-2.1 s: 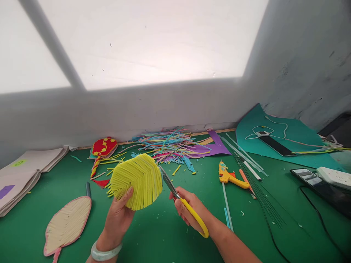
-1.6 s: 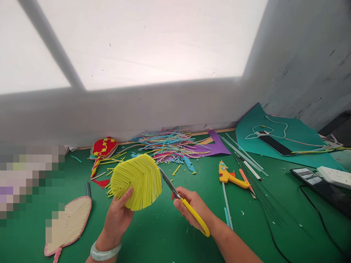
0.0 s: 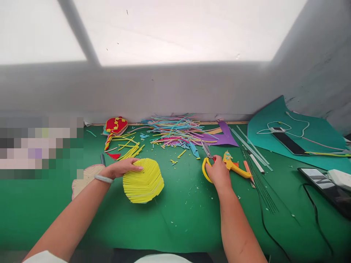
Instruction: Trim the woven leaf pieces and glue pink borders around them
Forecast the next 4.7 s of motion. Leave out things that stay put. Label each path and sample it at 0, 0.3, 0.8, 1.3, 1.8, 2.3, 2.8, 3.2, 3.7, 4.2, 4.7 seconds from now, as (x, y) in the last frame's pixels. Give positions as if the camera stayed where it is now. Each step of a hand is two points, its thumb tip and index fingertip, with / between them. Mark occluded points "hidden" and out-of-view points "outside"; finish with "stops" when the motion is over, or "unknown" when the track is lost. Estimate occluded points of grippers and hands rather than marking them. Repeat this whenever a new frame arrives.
yellow and blue woven leaf: (143, 180) (136, 172) (128, 172) (132, 169) (165, 174) stops
left hand: (142, 169)/(146, 163) (136, 161)/(141, 156) (130, 145)/(132, 151) (130, 144)/(130, 145) (163, 153)/(165, 146) (163, 181)/(165, 166) (164, 179)/(162, 163) (156, 175)/(154, 180) (157, 176)/(159, 178) (164, 185)/(162, 191) (158, 180)/(156, 192)
right hand: (207, 163)/(213, 157) (206, 163)/(214, 159) (205, 166)/(213, 163) (205, 164)/(213, 161) (205, 158)/(212, 154) (162, 179)/(164, 164) (167, 175)/(167, 164) (167, 174)/(173, 181) (177, 168)/(170, 165) (179, 166)/(177, 160) (177, 166)/(178, 165)

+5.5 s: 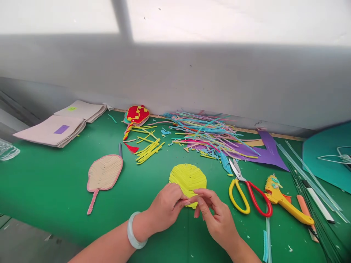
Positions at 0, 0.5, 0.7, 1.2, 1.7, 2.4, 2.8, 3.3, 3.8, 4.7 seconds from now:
left hand: (188, 199)/(185, 205) (191, 206)/(187, 209) (188, 201)/(186, 205) (189, 203)/(184, 205) (188, 199)/(188, 201) (187, 198)/(183, 203) (186, 182)/(175, 189) (192, 133)/(192, 127) (196, 122)/(195, 116) (191, 160)/(186, 162)
right hand: (198, 201)/(194, 195) (199, 202)/(194, 196) (199, 201)/(195, 195) (199, 199)/(196, 192) (201, 200)/(196, 192) (205, 197)/(200, 191) (215, 194)/(209, 188) (211, 195)/(205, 190) (214, 194)/(207, 190) (219, 177)/(215, 165)

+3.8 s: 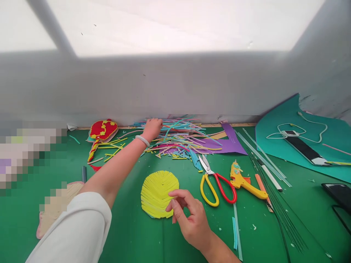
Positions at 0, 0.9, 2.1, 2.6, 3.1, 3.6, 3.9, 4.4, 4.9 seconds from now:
orange pipe cleaner: hidden (167, 171) (165, 173) (164, 167) (166, 165) (164, 164) (162, 152) (152, 143) (143, 137)
left hand: (164, 128)/(162, 122) (156, 169)/(154, 172) (155, 170)/(157, 171) (155, 166)/(158, 166) (153, 165)/(155, 166) (151, 165)/(154, 166) (149, 162)/(151, 163) (139, 155)/(141, 155) (130, 148)/(133, 143)
right hand: (173, 201)/(168, 198) (184, 179)/(182, 168) (181, 179)/(179, 179) (181, 178)/(180, 176) (191, 177)/(188, 171) (191, 179)/(193, 166) (192, 181)/(192, 167) (184, 177)/(183, 179) (182, 178)/(181, 177)

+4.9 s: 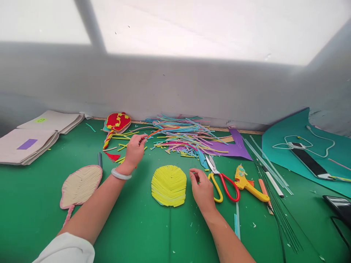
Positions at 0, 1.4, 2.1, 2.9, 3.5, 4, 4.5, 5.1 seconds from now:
yellow and blue woven leaf: (169, 186) (167, 191) (176, 176) (170, 180) stops
orange pipe cleaner: (160, 131) (153, 138) stops
left hand: (145, 139)/(148, 136) (161, 180)/(160, 180) (168, 171)/(166, 157) (172, 160)/(172, 155) (178, 125)/(178, 121) (181, 123)/(181, 117) unknown
right hand: (191, 172)/(189, 172) (185, 180)/(185, 172) (193, 176)/(193, 171) (194, 174)/(190, 174) (193, 173)/(189, 176) (194, 173)/(190, 176) (192, 174)/(189, 175) (191, 174)/(188, 176)

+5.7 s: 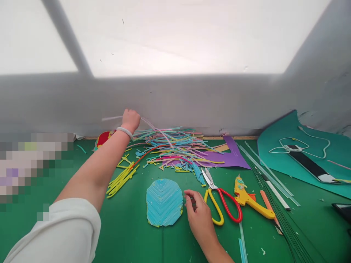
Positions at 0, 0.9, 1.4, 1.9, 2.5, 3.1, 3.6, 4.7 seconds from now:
pale pink pipe cleaner: (146, 121) (164, 163) (170, 177) (166, 181) (166, 181) (162, 178) (162, 178) (161, 203)
pale pink pipe cleaner: (148, 123) (164, 167) (167, 179) (162, 167) (122, 186) (102, 200) stops
left hand: (143, 121)/(141, 116) (162, 163)/(160, 165) (169, 178)/(170, 173) (160, 165)/(163, 164) (130, 181)/(130, 180) (153, 178)/(153, 170) (151, 182)/(150, 174) (157, 206)/(160, 209)
right hand: (188, 195)/(183, 194) (191, 193)/(186, 191) (191, 191)/(188, 191) (192, 191)/(189, 190) (186, 194)/(183, 191) (178, 180)/(179, 175) (181, 179)/(178, 176) (170, 199)/(171, 198)

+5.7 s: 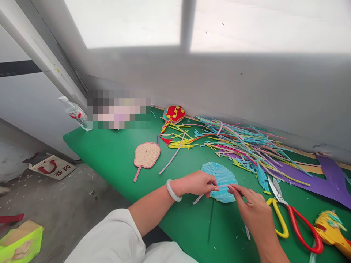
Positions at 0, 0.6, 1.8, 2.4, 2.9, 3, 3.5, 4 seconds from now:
pale pink pipe cleaner: (223, 186) (224, 182) (222, 162) (221, 162) (222, 163) (222, 163) (221, 165) (222, 166)
left hand: (219, 190)/(216, 193) (213, 183)/(211, 187) (205, 165)/(203, 160) (204, 161)/(201, 157) (204, 162)/(201, 159) (204, 163)/(202, 159) (205, 166)/(202, 162) (200, 170)/(203, 167)
right hand: (230, 192)/(228, 188) (239, 188)/(238, 187) (241, 178)/(237, 177) (241, 178)/(237, 177) (242, 182)/(237, 179) (242, 183)/(237, 180) (242, 186)/(236, 182) (240, 191)/(234, 185)

